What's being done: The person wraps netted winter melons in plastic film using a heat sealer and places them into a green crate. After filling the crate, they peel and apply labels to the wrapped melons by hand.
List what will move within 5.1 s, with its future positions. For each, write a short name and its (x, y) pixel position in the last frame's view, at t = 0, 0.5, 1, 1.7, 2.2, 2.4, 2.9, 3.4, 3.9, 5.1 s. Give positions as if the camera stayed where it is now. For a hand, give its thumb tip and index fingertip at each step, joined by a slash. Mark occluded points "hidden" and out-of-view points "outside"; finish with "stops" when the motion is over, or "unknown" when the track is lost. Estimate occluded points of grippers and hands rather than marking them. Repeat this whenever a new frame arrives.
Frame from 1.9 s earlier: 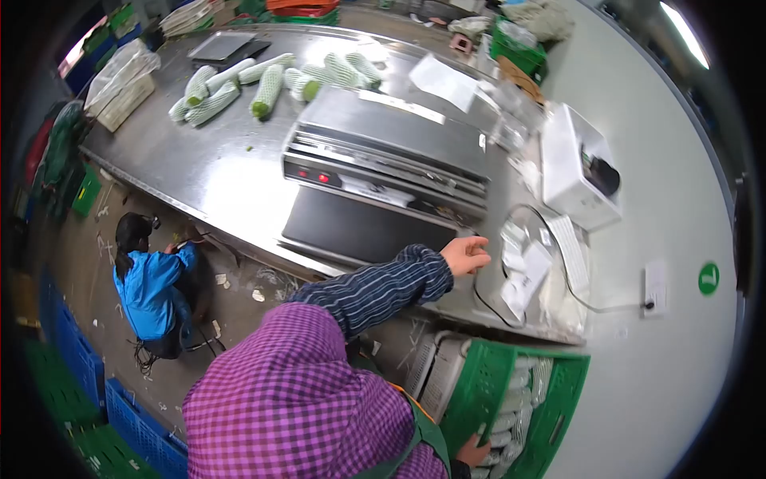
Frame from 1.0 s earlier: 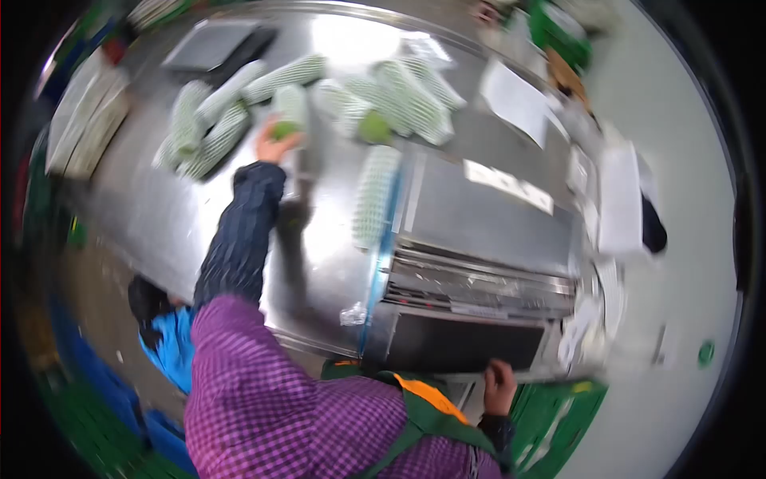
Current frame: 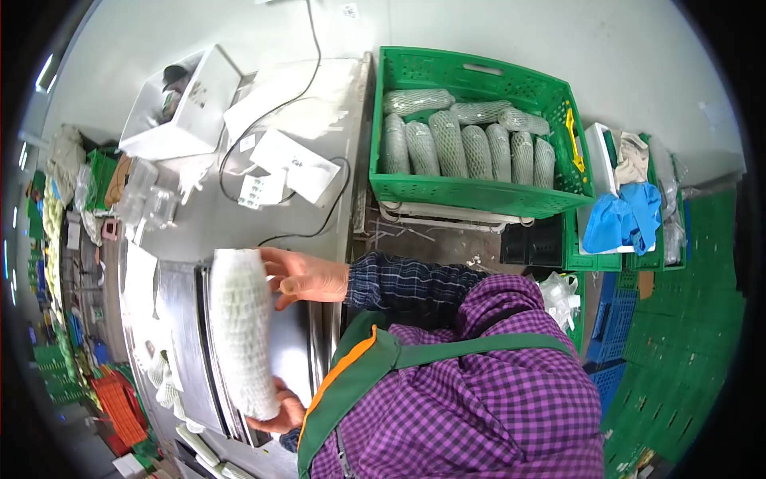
winter melon in white foam net: (243, 333) (302, 278) (284, 310) (275, 359) (193, 382) (194, 376) (190, 368) (192, 370) (262, 383) (346, 352)
clear plastic film: hidden hidden hidden hidden (230, 371) (230, 371) (234, 373) (184, 368) (255, 382) (342, 355)
left hand: (248, 420)/(242, 382) (265, 363)/(280, 331) (270, 391)/(270, 367) (284, 433)/(284, 399) (199, 433)/(196, 419) (193, 420)/(194, 410) (232, 428)/(233, 431) (197, 413)/(174, 414) (230, 426)/(257, 421) (319, 412)/(321, 402)
right hand: (282, 291)/(248, 258) (342, 231)/(320, 211) (305, 263)/(285, 246) (272, 335)/(241, 314) (182, 370)/(168, 350) (184, 367)/(172, 346) (207, 329)/(203, 317) (165, 344)/(151, 331) (217, 361)/(237, 357) (322, 330)/(334, 337)

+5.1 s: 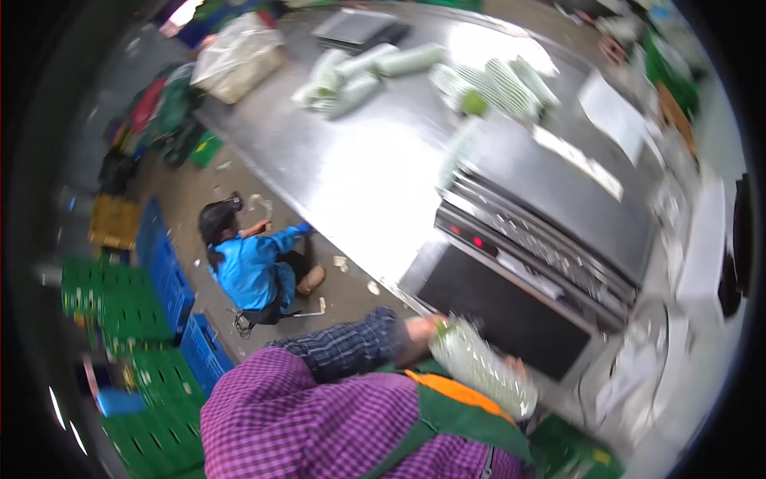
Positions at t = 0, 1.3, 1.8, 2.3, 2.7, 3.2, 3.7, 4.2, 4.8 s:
winter melon in white foam net: (482, 369) outside hidden hidden hidden hidden hidden hidden hidden
winter melon in white foam net: (460, 91) (460, 91) (460, 91) (460, 91) (455, 87) (451, 90) (476, 225) (478, 273) (479, 276)
clear plastic film: (482, 365) outside hidden hidden hidden hidden hidden hidden hidden
left hand: (449, 331)/(457, 336) (535, 446)/(547, 432) unknown
right hand: (518, 368)/(507, 378) outside unknown

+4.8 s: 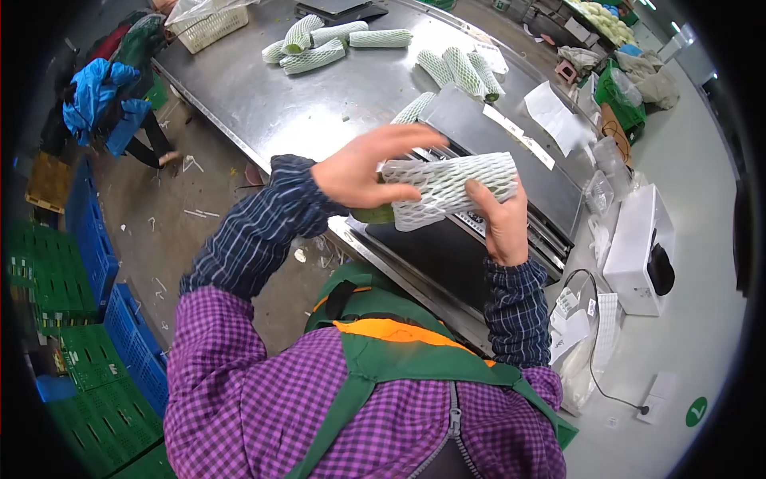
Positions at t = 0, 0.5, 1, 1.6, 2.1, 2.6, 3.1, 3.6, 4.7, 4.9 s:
winter melon in white foam net: (440, 190) (454, 183) (398, 175) (340, 127) (330, 117) (330, 117) (330, 117) (330, 117) (330, 117) hidden
winter melon in white foam net: (464, 74) (464, 74) (464, 74) (462, 73) (474, 47) (470, 78) (456, 170) (308, 287) (198, 338) (191, 330)
left hand: (419, 190)/(443, 144) (373, 177)/(391, 146) (351, 166)/(375, 175) (336, 120)/(330, 118) (343, 93)/(341, 87) (437, 105)/(428, 62) (431, 160)/(425, 123) (249, 294)/(228, 267) (158, 360)/(146, 353) (149, 349)/(135, 338)
right hand: (472, 183)/(484, 163) (493, 178)/(510, 164) (464, 122)/(466, 106) (461, 83)/(479, 66) (482, 45)/(471, 47) (481, 73)/(463, 63) (476, 160)/(447, 152) (309, 251)/(272, 281) (176, 315)/(185, 356) (171, 306)/(182, 344)

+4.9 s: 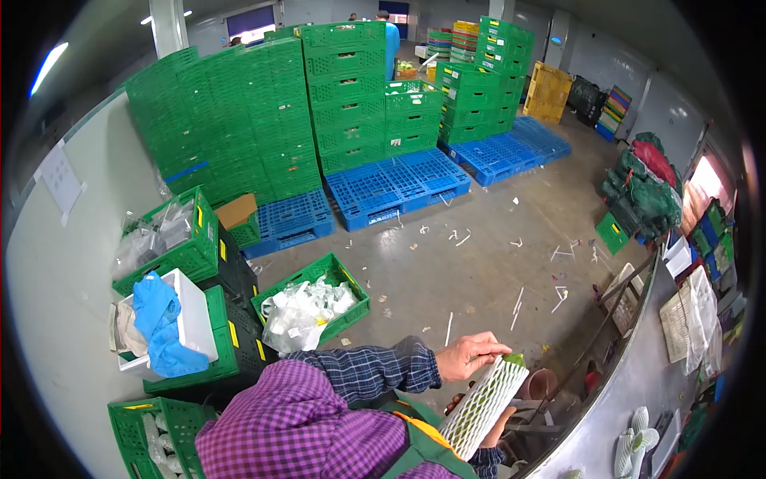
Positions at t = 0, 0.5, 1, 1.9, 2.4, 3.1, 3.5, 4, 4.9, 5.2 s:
winter melon in white foam net: (483, 405) (552, 354) (575, 312) (572, 252) (564, 243) (556, 241) (555, 241) (556, 243) (565, 233) (564, 233)
left hand: (491, 360)/(510, 351) (553, 308)/(563, 305) (566, 274)/(573, 272) (567, 227)/(572, 227) (565, 224)/(567, 222) (554, 218)/(555, 221) (553, 218)/(554, 221) (555, 220)/(555, 223) (564, 247)/(558, 236) (561, 233)/(562, 239)
right hand: (521, 408)/(473, 387) (576, 351)/(540, 339) (589, 310)/(559, 304) (585, 259)/(561, 250) (579, 248)/(554, 242) (571, 246)/(546, 239) (571, 244)/(545, 238) (571, 241)/(549, 235) (579, 234)/(572, 234) (582, 238)/(581, 237)

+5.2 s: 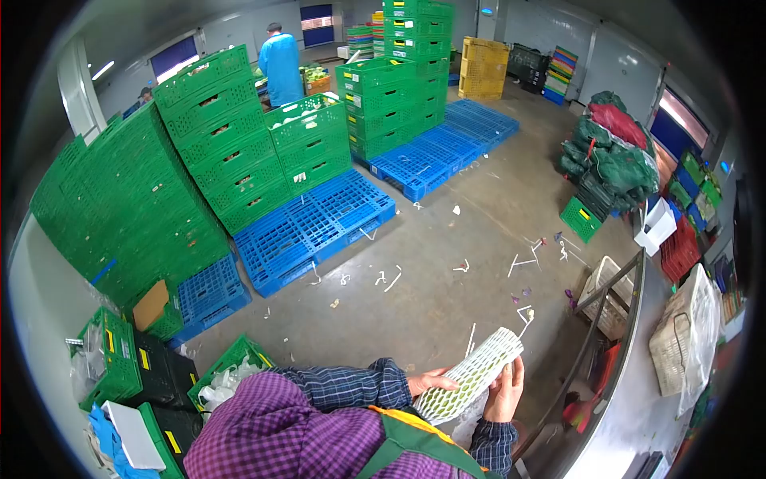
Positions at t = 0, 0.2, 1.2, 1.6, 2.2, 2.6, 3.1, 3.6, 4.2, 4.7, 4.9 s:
winter melon in white foam net: (469, 376) (471, 380) (523, 462) outside outside outside outside outside outside outside outside
left hand: (457, 387)/(471, 373) (454, 385)/(473, 387) (511, 460)/(521, 471) outside outside outside outside outside outside outside outside
right hand: (509, 366)/(511, 356) (512, 373)/(516, 365) (564, 468)/(565, 469) (576, 476)/(575, 476) outside outside outside unknown

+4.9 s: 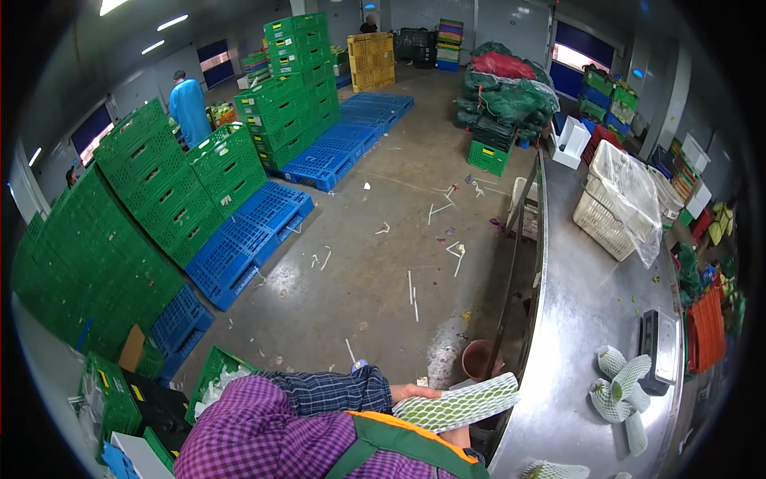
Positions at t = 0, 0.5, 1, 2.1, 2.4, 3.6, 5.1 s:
winter melon in white foam net: (457, 405) (454, 404) (460, 408) (453, 404) (451, 406) (446, 423) outside
left hand: (439, 394)/(452, 406) (433, 394)/(448, 399) (443, 396)/(457, 406) (434, 392)/(446, 401) (431, 396)/(445, 403) (427, 415)/(439, 423) outside
right hand: (434, 412)/(435, 401) (436, 403)/(432, 396) (440, 407)/(435, 401) (432, 400)/(421, 398) (433, 406)/(429, 400) (428, 421)/(430, 412) outside

